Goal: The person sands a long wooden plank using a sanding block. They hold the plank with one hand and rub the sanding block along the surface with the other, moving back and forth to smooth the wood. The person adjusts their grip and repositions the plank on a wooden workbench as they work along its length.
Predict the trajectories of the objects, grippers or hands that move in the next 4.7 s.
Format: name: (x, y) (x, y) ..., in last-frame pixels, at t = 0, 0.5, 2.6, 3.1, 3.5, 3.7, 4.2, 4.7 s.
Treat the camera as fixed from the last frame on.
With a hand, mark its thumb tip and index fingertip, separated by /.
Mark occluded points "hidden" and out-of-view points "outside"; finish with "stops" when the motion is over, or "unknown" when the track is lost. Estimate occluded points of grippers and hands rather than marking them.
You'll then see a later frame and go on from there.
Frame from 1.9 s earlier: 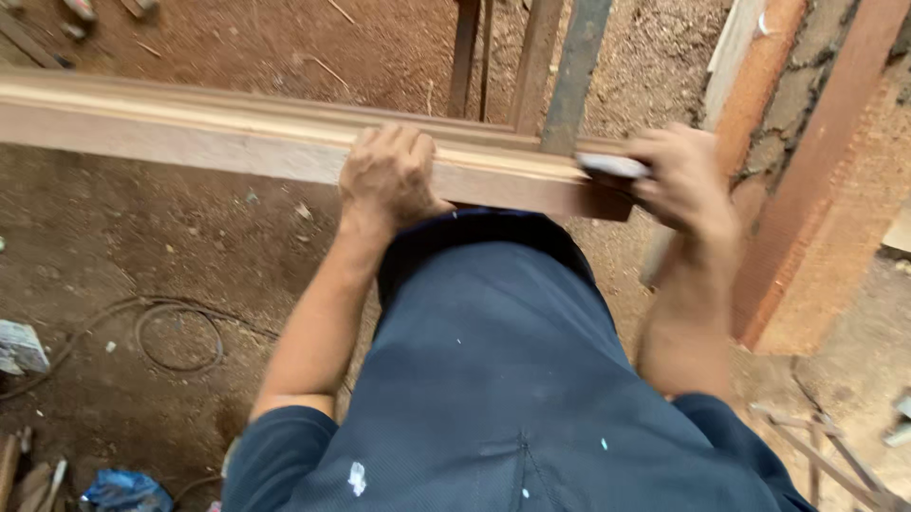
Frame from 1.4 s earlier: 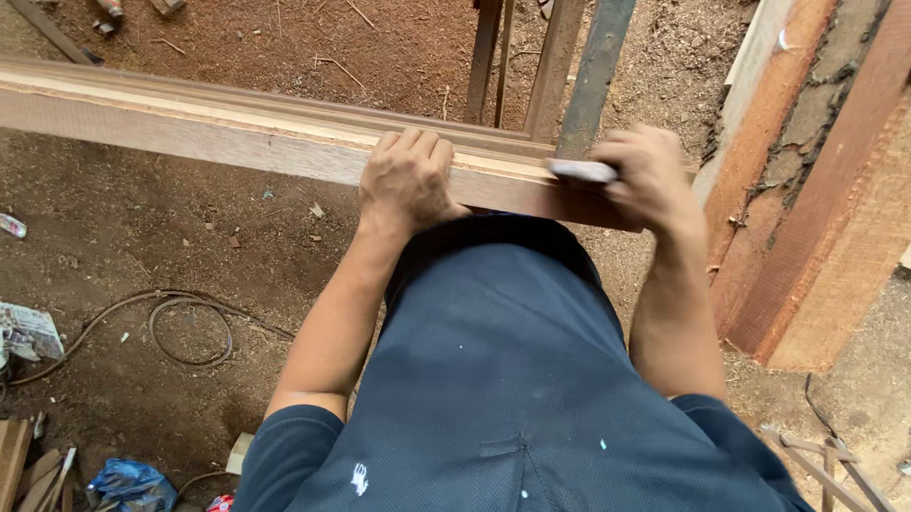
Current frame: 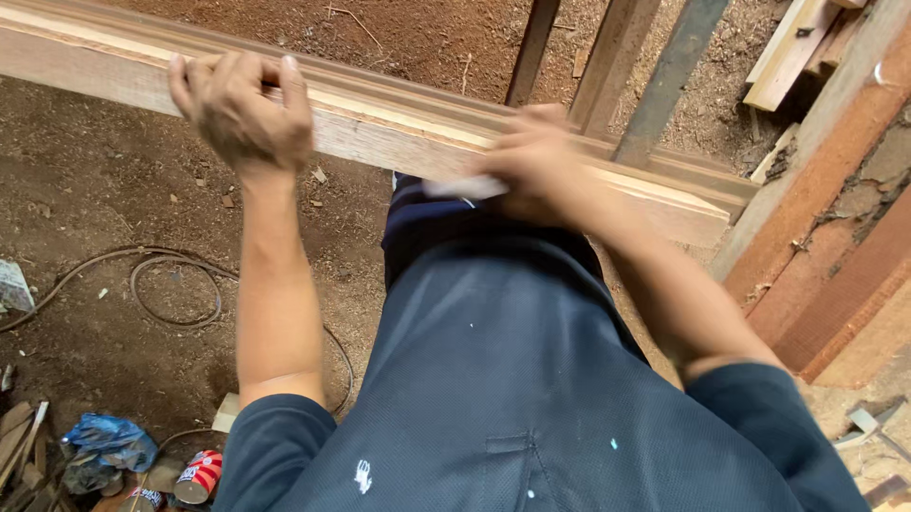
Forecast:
sanding block: (470, 188) (592, 166) (477, 139) (349, 114) (389, 120) (293, 75) (277, 71) (273, 59)
long wooden plank: (292, 117) (333, 127) hidden (389, 143) (313, 126) (269, 109) (196, 73) (191, 72)
right hand: (486, 189)/(482, 183) (607, 164)/(593, 152) (501, 127)/(504, 131) (388, 95)/(392, 105) (408, 100)/(412, 109) (338, 75)/(329, 73) (303, 53)/(302, 66) (271, 42)/(276, 49)

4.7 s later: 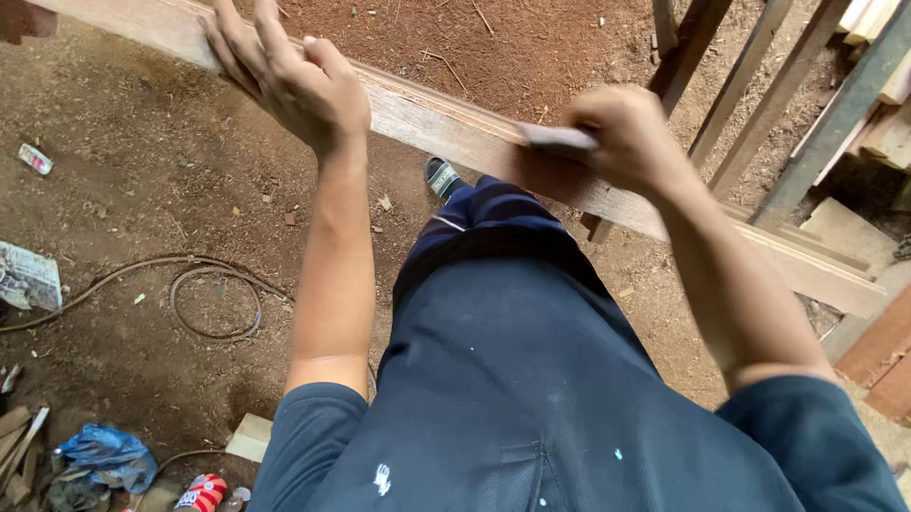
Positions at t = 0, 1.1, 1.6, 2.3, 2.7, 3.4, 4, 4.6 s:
sanding block: (561, 141) (535, 150) (391, 96) (429, 93) (454, 109) (469, 121) (428, 111) (399, 103)
long wooden plank: (441, 128) (443, 156) (455, 151) (476, 152) (471, 148) (491, 159) (493, 168) (432, 172)
left hand: (293, 36)/outside (221, 59)/(155, 46) (222, 69)/(164, 62) (229, 70)/(202, 52) (229, 70)/(196, 53) (233, 81)/(167, 82) (235, 83)/(143, 88) (272, 118)/(178, 124)
right hand: (563, 127)/(569, 134) (510, 150)/(532, 138) (390, 111)/(402, 92) (434, 108)/(447, 99) (454, 122)/(481, 109) (471, 123)/(503, 124) (423, 121)/(457, 111) (400, 112)/(425, 104)

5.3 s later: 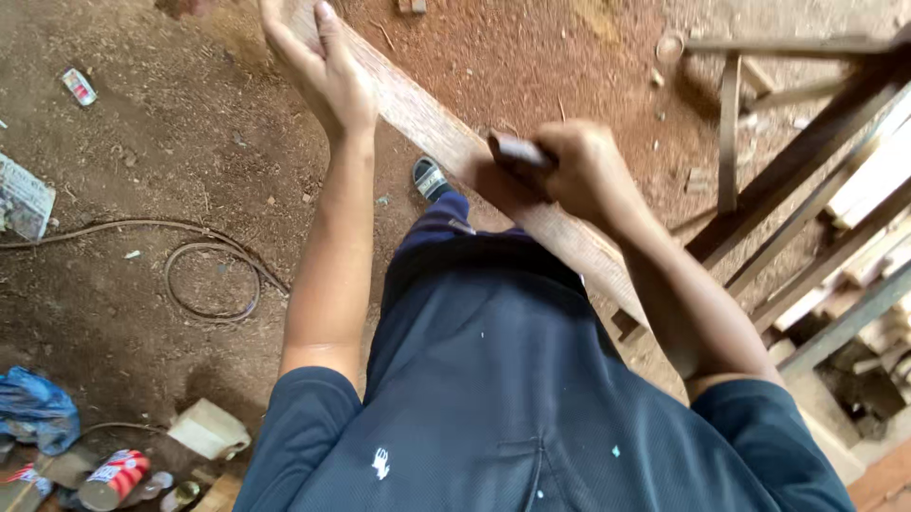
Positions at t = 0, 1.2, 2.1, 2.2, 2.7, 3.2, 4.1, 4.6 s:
sanding block: (521, 152) (508, 137) (459, 89) (527, 147) (424, 50) (428, 47) (436, 41) outside
long wooden plank: (520, 199) (524, 206) (546, 215) (562, 233) (537, 200) (518, 182) (535, 199) (597, 193)
left hand: (313, 15)/outside (299, 1)/outside (303, 17)/(298, 0) (309, 21)/(313, 11) (321, 27)/(309, 11) (332, 38)/(321, 19) (341, 33)/(324, 14) (471, 74)/(460, 38)
right hand: (527, 170)/(536, 165) (510, 137)/(538, 152) (475, 103)/(490, 104) (511, 147)/(540, 154) (431, 68)/(447, 60) unknown

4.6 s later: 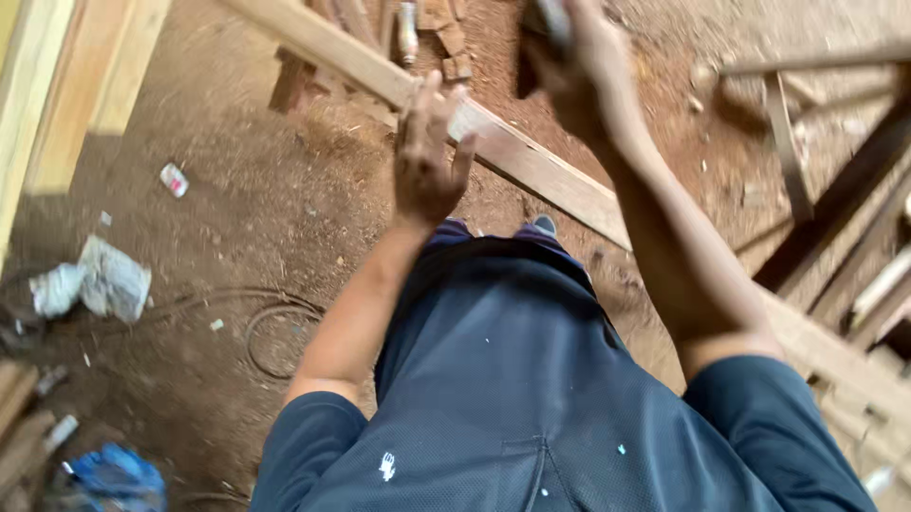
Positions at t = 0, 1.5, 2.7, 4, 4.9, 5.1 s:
sanding block: (549, 21) (501, 138) (605, 237) (741, 363) (714, 336) (737, 356)
long wooden plank: (612, 213) (663, 282) (686, 294) (630, 268) (632, 284) (634, 286)
left hand: (468, 125)/(452, 94) (501, 153)/(501, 133) (536, 202)/(545, 155) (562, 253)/(597, 210) (546, 268)/(614, 223) (552, 266)/(617, 223)
right hand: (510, 36)/(519, 29) (504, 172)/(516, 130) (636, 261)/(619, 248) (720, 332)/(730, 331) (704, 331)/(703, 319) (735, 346)/(719, 327)

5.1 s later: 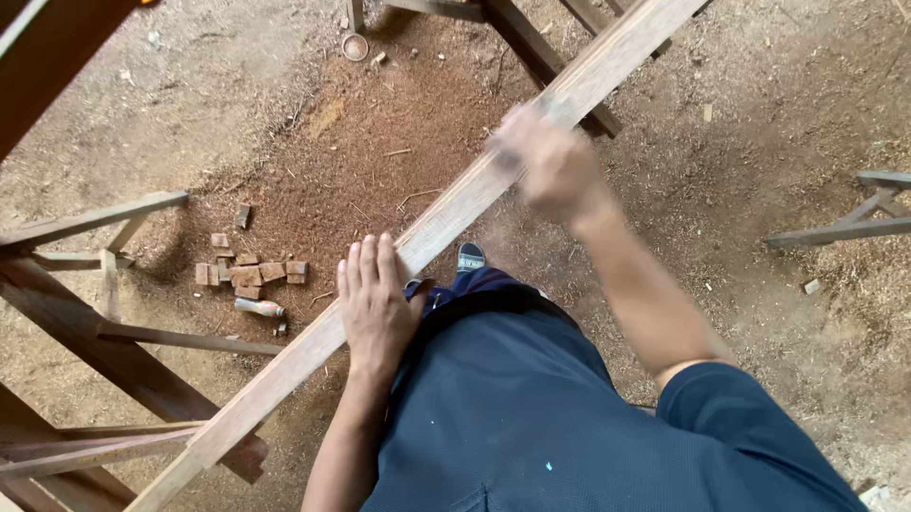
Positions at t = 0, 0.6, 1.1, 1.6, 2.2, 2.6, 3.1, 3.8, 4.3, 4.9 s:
sanding block: (527, 135) (449, 237) (488, 191) (503, 174) (612, 75) (679, 18) (683, 11) outside outside (652, 26)
long wooden plank: (458, 206) (484, 174) (502, 169) (509, 155) (483, 185) (473, 196) (471, 205) (461, 218) stops
left hand: (426, 287)/(383, 231) (425, 273)/(397, 224) (466, 255)/(421, 191) (492, 231)/(451, 158) (501, 231)/(456, 159) (522, 210)/(478, 139) (526, 181)/(507, 132) (550, 169)/(528, 125) stops
right hand: (510, 144)/(496, 146) (471, 214)/(458, 203) (505, 187)/(479, 171) (512, 180)/(497, 173) (575, 92)/(565, 80) (633, 55)/(627, 31) (676, 9)/outside outside outside outside/(658, 13)

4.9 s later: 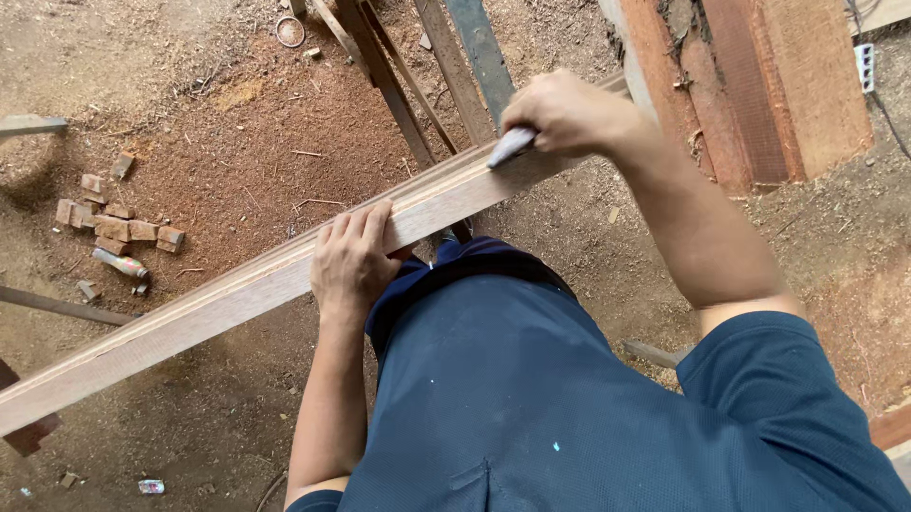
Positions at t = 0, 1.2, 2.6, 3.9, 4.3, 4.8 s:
sanding block: (512, 145) (576, 109) (455, 192) (461, 188) (400, 216) (439, 202)
long wooden plank: (292, 273) (292, 274) (284, 277) (282, 279) (273, 279) (273, 292)
left hand: (400, 242)/(382, 203) (394, 239)/(382, 209) (406, 245)/(376, 207) (371, 234)/(369, 209) (393, 229)/(338, 187) (393, 236)/(334, 191)
right hand: (523, 127)/(520, 135) (581, 103)/(560, 104) (461, 171)/(458, 173) (461, 181)/(454, 178) (405, 196)/(400, 201) (443, 184)/(434, 184)

